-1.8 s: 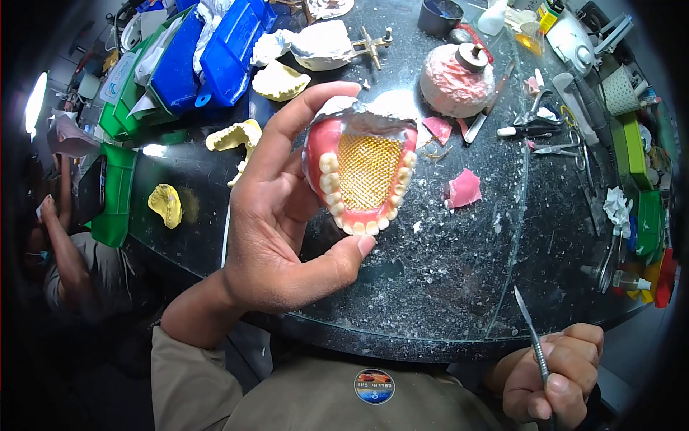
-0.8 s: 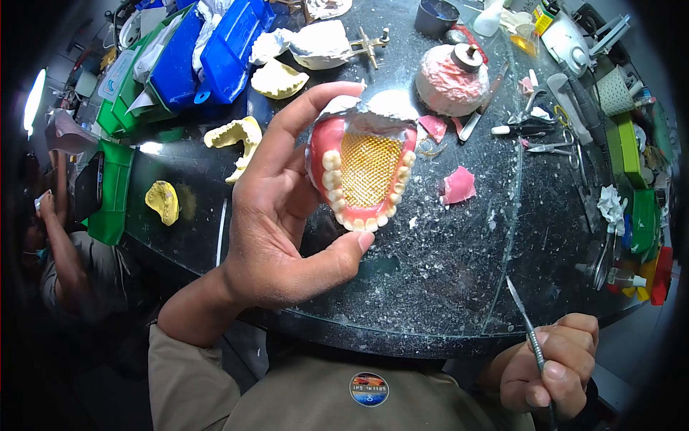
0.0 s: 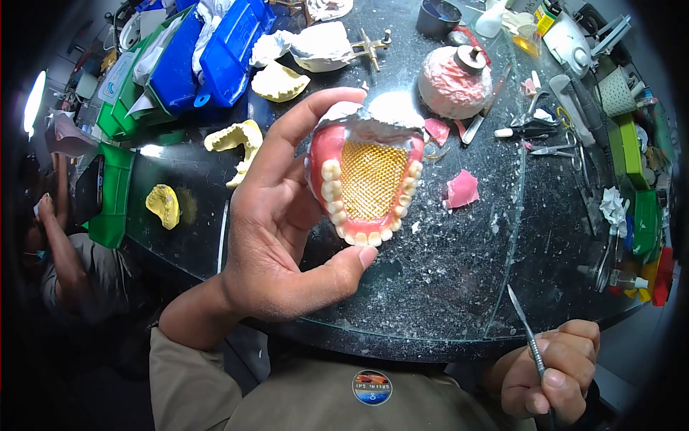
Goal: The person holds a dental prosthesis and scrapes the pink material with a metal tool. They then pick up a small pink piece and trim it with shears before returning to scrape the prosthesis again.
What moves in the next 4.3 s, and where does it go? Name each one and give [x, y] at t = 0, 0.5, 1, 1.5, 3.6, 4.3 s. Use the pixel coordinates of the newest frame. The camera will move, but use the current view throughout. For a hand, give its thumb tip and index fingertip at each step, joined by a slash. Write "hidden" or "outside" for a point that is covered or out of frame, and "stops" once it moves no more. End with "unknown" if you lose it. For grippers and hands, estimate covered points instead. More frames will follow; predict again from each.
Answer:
pink denture with gold mesh on plaster cast: [367, 173] [367, 173] [368, 174] [370, 174] [374, 185] [375, 187]
left hand: [364, 248]/[333, 87] [361, 247]/[331, 88] [374, 256]/[339, 88] [373, 254]/[335, 89] [375, 263]/[340, 92] [377, 268]/[338, 94]

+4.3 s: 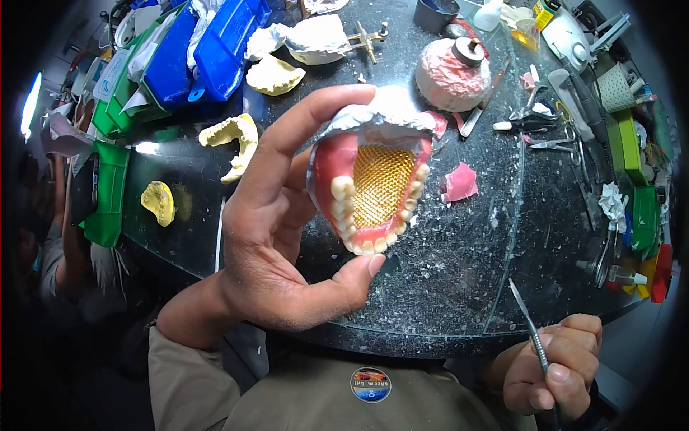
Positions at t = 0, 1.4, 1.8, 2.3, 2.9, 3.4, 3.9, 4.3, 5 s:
pink denture with gold mesh on plaster cast: [372, 179] [381, 185] [384, 187] [371, 195] [358, 212] [357, 212] [358, 221] [358, 222] [365, 220]
metal wax carving tool: [537, 345] [539, 346] [539, 347] [541, 348] [542, 347] [541, 347] [541, 346] [541, 346] [567, 342]
left hand: [375, 263]/[334, 83] [367, 272]/[360, 95] [358, 275]/[370, 105] [265, 194]/[389, 148] [269, 120]/[401, 159] [272, 124]/[399, 154] [274, 116]/[403, 170] [272, 114]/[405, 174] [299, 133]/[402, 165]
right hand: [541, 406]/[559, 368] [543, 408]/[562, 367] [543, 407]/[563, 366] [544, 408]/[564, 367] [545, 407]/[564, 367] [545, 406]/[563, 365] [544, 407]/[563, 366] [545, 408]/[563, 367] [578, 395]/[598, 343]

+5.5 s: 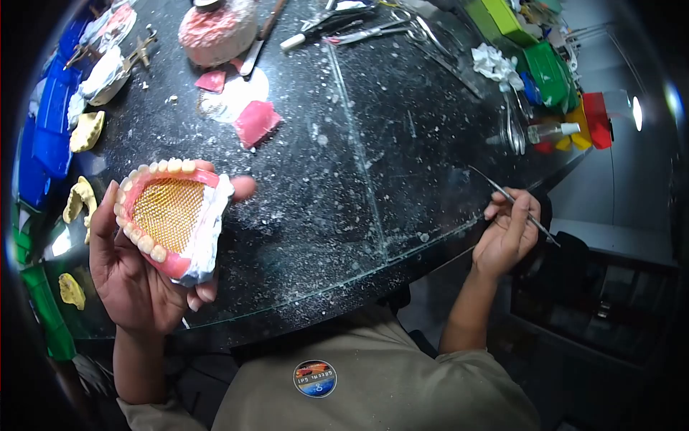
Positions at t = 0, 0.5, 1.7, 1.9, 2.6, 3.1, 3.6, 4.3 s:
pink denture with gold mesh on plaster cast: [175, 218] [199, 218] [184, 247] [178, 248] [189, 258] [194, 255] [190, 246] [191, 254]
metal wax carving tool: [516, 204] [512, 203] [328, 119] [271, 185] [267, 229] [271, 229] [273, 231] [277, 228]
left hand: [109, 186]/[194, 157] [135, 269]/[207, 164] [170, 331]/[224, 194] [154, 334]/[225, 185] [168, 355]/[236, 197] [163, 339]/[238, 194] [133, 323]/[239, 194] [117, 310]/[243, 199]
right hand: [526, 198]/[514, 192] [517, 193]/[506, 189] [453, 147]/[373, 68] [266, 222]/[312, 119] [273, 359]/[290, 187] [265, 344]/[296, 189] [257, 337]/[296, 188] [254, 326]/[300, 183]

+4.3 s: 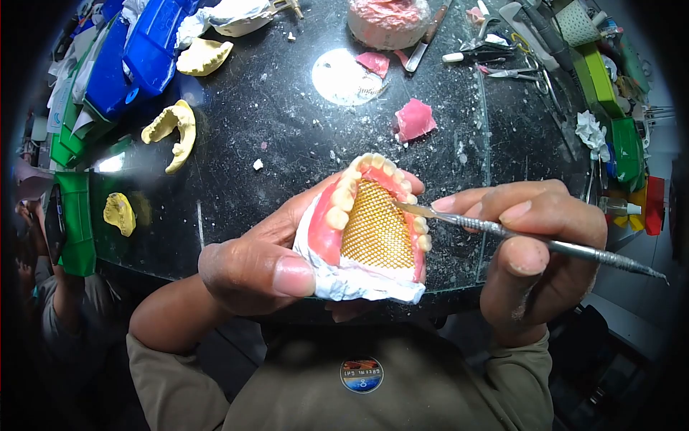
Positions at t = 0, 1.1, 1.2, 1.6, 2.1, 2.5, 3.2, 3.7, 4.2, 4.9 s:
pink denture with gold mesh on plaster cast: [366, 231] [369, 242] [369, 242] [368, 238] [366, 229] [357, 216] [375, 227] [374, 227] [369, 226] [363, 224]
metal wax carving tool: [530, 239] [529, 243] [530, 244] [527, 246] [525, 254] [612, 219] [577, 263] [577, 255] [567, 261] [522, 240]
left hand: [294, 281]/[399, 190] [351, 310]/[405, 180] [348, 309]/[404, 178] [345, 304]/[406, 180] [312, 269]/[398, 184] [278, 218]/[389, 189] [278, 234]/[396, 184] [295, 230]/[399, 190] [285, 235]/[394, 195] [296, 238]/[396, 194]
right hand: [517, 309]/[527, 209] [527, 320]/[526, 213] [525, 318]/[526, 213] [511, 326]/[519, 218] [483, 321]/[501, 219] [635, 258]/[623, 207] [583, 261]/[578, 257] [581, 248]/[577, 245] [604, 277]/[579, 239] [524, 268]/[510, 212]

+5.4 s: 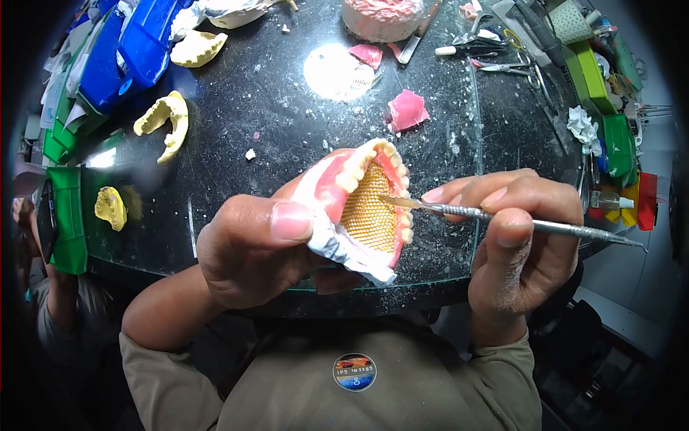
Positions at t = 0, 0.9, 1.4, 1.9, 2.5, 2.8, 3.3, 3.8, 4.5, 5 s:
pink denture with gold mesh on plaster cast: [357, 209] [363, 215] [362, 216] [355, 212] [366, 219] [357, 217] [378, 225] [360, 215] stops
metal wax carving tool: [515, 222] [518, 216] [524, 213] [529, 210] [580, 252] [573, 248] [570, 245] [571, 243] [531, 217] [529, 214]
left hand: [290, 220]/[388, 181] [318, 251]/[381, 181] [310, 249]/[379, 177] [286, 219]/[383, 182] [289, 207]/[384, 168] [268, 208]/[376, 166] [295, 207]/[400, 171] [272, 217]/[384, 177] [278, 219]/[389, 176] [284, 224]/[389, 176]
right hand: [521, 245]/[504, 195] [522, 230]/[505, 192] unknown

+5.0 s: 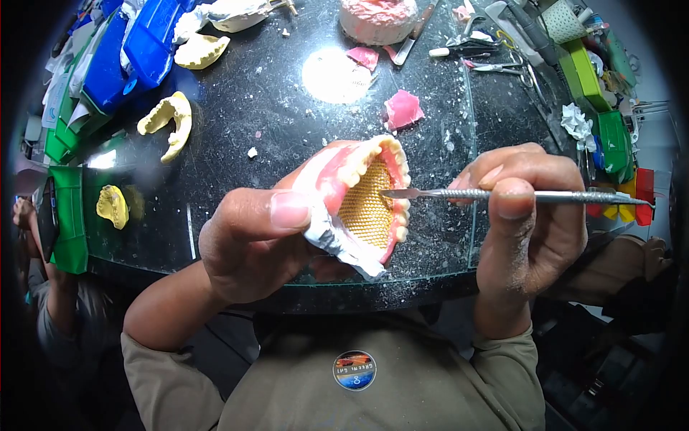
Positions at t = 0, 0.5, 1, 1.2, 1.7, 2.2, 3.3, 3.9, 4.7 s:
pink denture with gold mesh on plaster cast: [355, 205] [358, 204] [355, 200] [349, 193] [341, 190] [342, 192] [353, 185] [388, 201] [390, 202]
metal wax carving tool: [519, 195] [520, 192] [523, 195] [530, 194] [538, 192] [538, 200] [566, 202] [569, 256] [565, 245]
left hand: [288, 204]/[386, 170] [292, 200]/[382, 172] [276, 178]/[380, 174] [260, 151]/[379, 159] [246, 142]/[378, 153] [251, 145]/[369, 152] [288, 224]/[370, 137] [361, 259]/[387, 141] [385, 264]/[386, 137]
right hand: [511, 204]/[501, 170] [503, 199]/[497, 172] [543, 204]/[514, 170] [561, 203]/[525, 168] [560, 202]/[546, 170] [559, 214]/[542, 179] [582, 217]/[572, 190] [564, 244]/[565, 238] [563, 237]/[561, 230]

